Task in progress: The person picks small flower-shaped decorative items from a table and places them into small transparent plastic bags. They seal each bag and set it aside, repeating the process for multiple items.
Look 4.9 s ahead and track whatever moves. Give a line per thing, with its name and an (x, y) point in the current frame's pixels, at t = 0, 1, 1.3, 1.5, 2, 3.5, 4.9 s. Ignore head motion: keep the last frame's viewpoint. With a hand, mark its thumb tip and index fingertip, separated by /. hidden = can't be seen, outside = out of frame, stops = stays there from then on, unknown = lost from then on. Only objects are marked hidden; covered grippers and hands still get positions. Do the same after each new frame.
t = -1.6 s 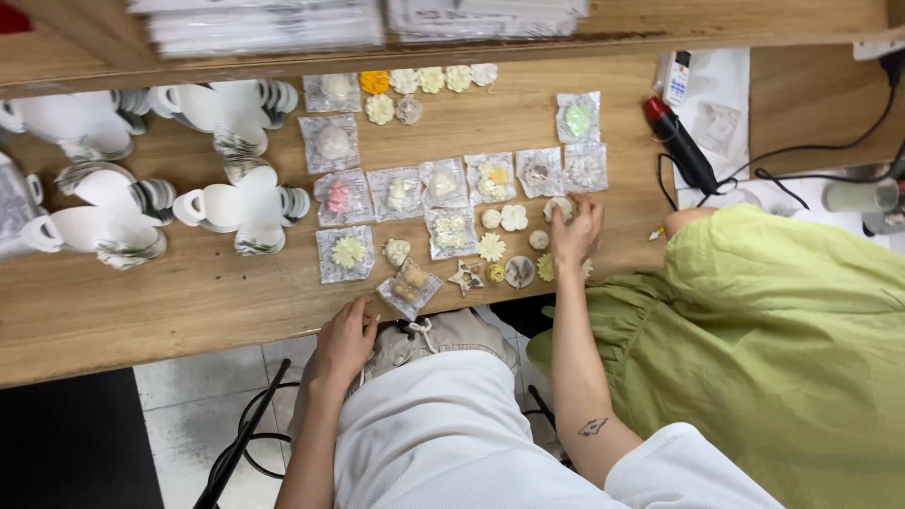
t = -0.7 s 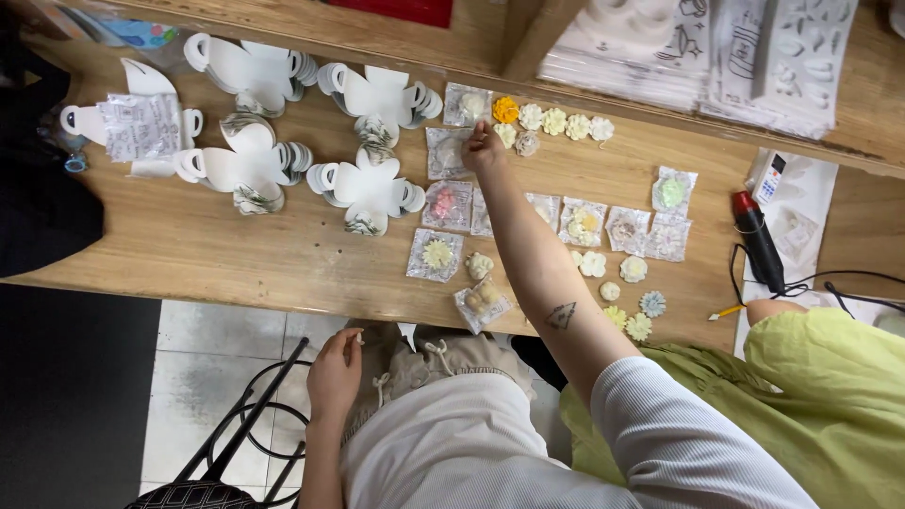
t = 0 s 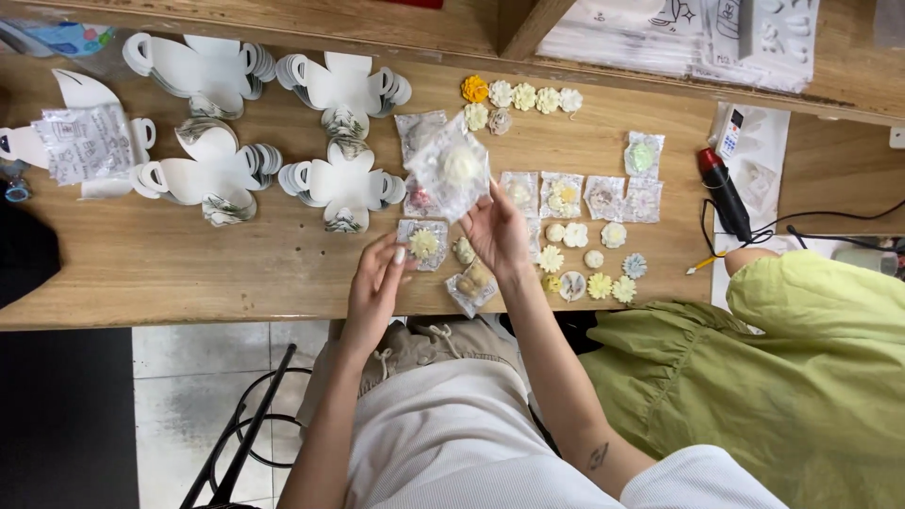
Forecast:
small printed plastic bag: (451, 168) (205, 265) (184, 271) (168, 264) (101, 298) (416, 248) (407, 261)
cream-white flower ornament: (460, 164) hidden hidden hidden hidden (425, 257) (534, 126)
left hand: (400, 264)/(400, 242) (316, 265)/(302, 215) (287, 253)/(272, 210) (270, 255)/(274, 219) (166, 211)/(257, 196) (374, 217)/(389, 176) (354, 260)/(349, 227)
right hand: (492, 181)/(471, 170) (280, 215)/(272, 195) (286, 208)/(287, 201) (300, 212)/(305, 204) (223, 285)/(212, 269) (424, 289)/(432, 234) (529, 141)/(551, 123)

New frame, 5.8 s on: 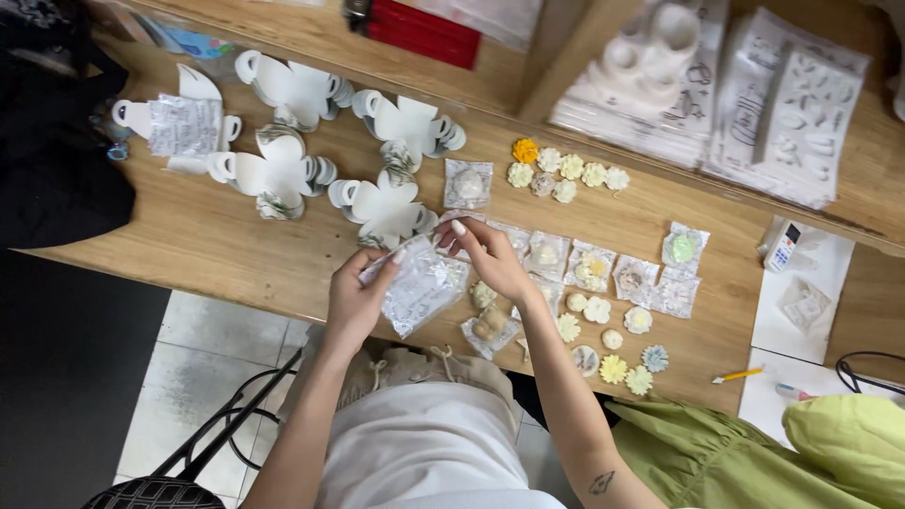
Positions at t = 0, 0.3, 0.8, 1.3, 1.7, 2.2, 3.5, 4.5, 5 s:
small printed plastic bag: (417, 284) (314, 258) (113, 242) (43, 199) (20, 205) (19, 208) (92, 131) (182, 136) (200, 138)
left hand: (389, 260)/(390, 256) (333, 232)/(342, 223) (196, 208)/(204, 198) (164, 205)/(176, 193) (169, 212)/(173, 197) (171, 217)/(166, 199) (198, 192)/(151, 142) (209, 186)/(227, 106) (213, 184)/(243, 117)
right hand: (459, 226)/(447, 229) (368, 222)/(375, 227) (235, 188)/(247, 192) (174, 176)/(181, 167) (187, 180)/(197, 182) (184, 181)/(195, 197) (226, 183)/(241, 173) (262, 162)/(271, 157) (285, 164)/(285, 154)

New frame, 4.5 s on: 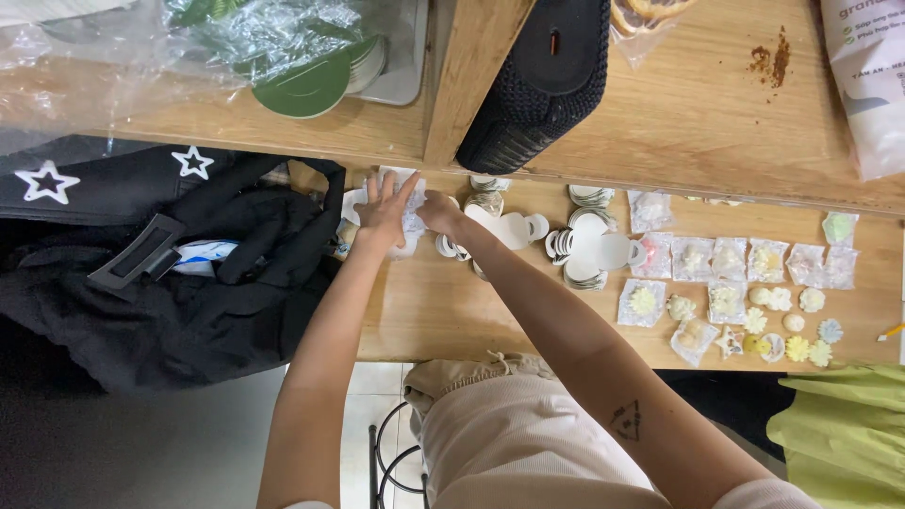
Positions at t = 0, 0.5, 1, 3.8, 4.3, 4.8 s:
small printed plastic bag: (402, 208) (406, 206) (411, 206) hidden (662, 268) (662, 268)
right hand: (419, 214)/(419, 207) (431, 211)/(426, 201) (432, 202)/(434, 184) (728, 338)/(713, 330) (734, 324)/(719, 315) (710, 314)/(695, 305)

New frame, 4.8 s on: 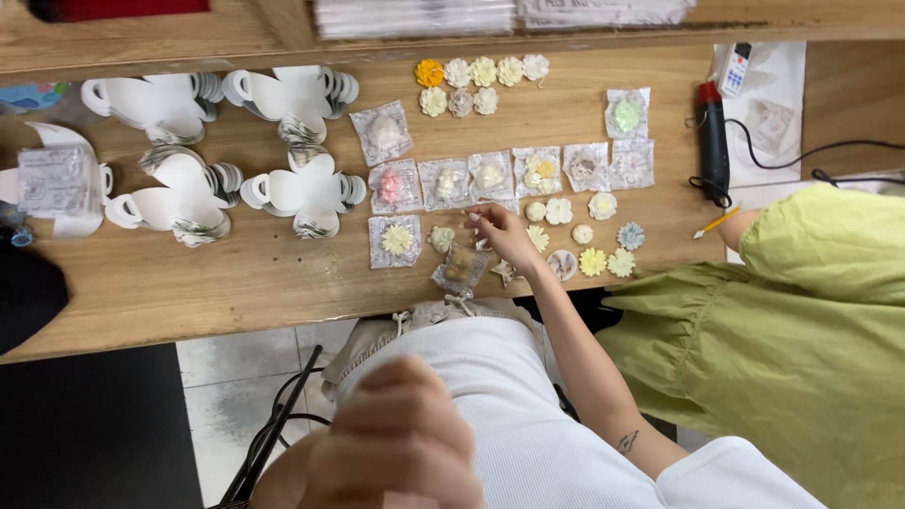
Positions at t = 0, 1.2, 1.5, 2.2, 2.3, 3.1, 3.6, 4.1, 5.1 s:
bagged round white flower: (382, 131) (427, 176) (456, 260) (396, 126) stops
small printed plastic bag: (585, 167) (585, 167) (585, 167) (585, 167) (585, 167) (593, 168) (592, 178) (437, 262) (387, 355)
left hand: (368, 335)/(326, 397) (387, 336)/(380, 321) (459, 341)/(445, 271) (398, 351)/(372, 295) (397, 354)/(369, 301) (468, 311)/(466, 274) (424, 323)/(414, 285) (471, 283)/(433, 229) (404, 306)/(410, 275)
right hand: (476, 217)/(468, 211) (460, 192)/(454, 189) (476, 273)/(470, 272) (425, 129)/(418, 132) (414, 123)/(409, 127) (582, 188)/(580, 200) (593, 183)/(593, 182) (448, 302)/(456, 275) (472, 310)/(447, 284)

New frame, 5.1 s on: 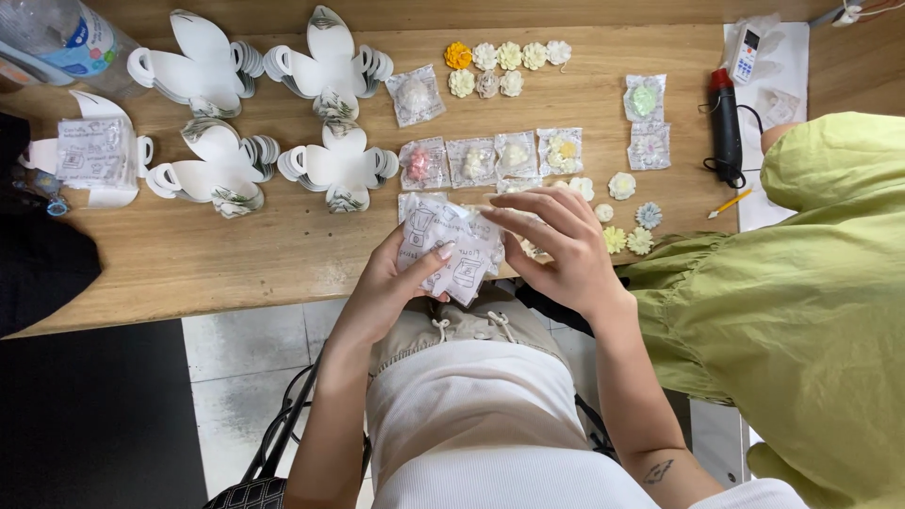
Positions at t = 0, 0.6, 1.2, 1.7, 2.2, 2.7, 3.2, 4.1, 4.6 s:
small printed plastic bag: (450, 250) (450, 239) (453, 233) (472, 227) (496, 241) (502, 211) (495, 204) (439, 210) (423, 199)
brown and white flower ornament: hidden hidden hidden hidden hidden (473, 212) (469, 210) (431, 223) (422, 219)
left hand: (440, 251)/(442, 227) (437, 244)/(442, 214) (431, 239)/(445, 216) (458, 245)/(459, 214) (454, 218)/(480, 231) (453, 213)/(461, 193) (450, 210)/(451, 190) (409, 213)/(420, 208) (380, 207)/(390, 200)
right hand: (510, 242)/(489, 211) (504, 245)/(494, 217) (494, 243)/(488, 227) (535, 194)/(531, 200) (523, 234)/(526, 231) (548, 223)/(542, 218) (520, 237)/(507, 219) (452, 247)/(446, 210) (440, 243)/(435, 205)

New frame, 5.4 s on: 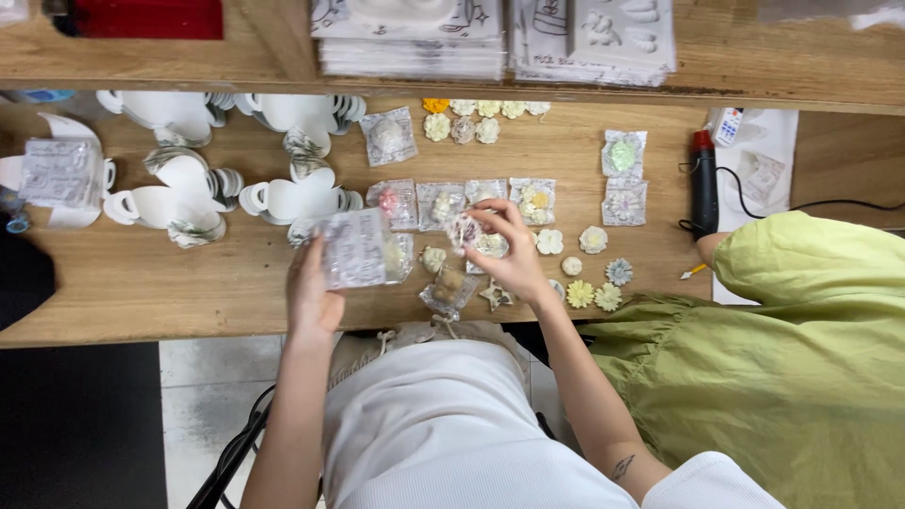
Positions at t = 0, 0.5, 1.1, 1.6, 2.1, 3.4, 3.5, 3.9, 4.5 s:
small printed plastic bag: (353, 249) (310, 287) (302, 294) (314, 305) (314, 253) (34, 307) (42, 310) (70, 314) (81, 259)
brown and white flower ornament: (464, 230) (519, 142) (517, 141) (505, 130) stops
left hand: (319, 236)/(326, 231) (276, 297)/(278, 285) (269, 307)/(273, 293) (279, 313)/(286, 308) (310, 282)/(307, 286) (34, 302)/(31, 273) (34, 301)/(35, 280) (66, 295)/(66, 289) (66, 247)/(62, 218)
right hand: (466, 250)/(468, 215) (509, 154)/(524, 131) (506, 154)/(526, 137) (503, 140)/(534, 117) (367, 293)/(351, 304) (38, 291)/(21, 245) (57, 288)/(48, 265) (67, 294)/(79, 287) (107, 252)/(123, 236)

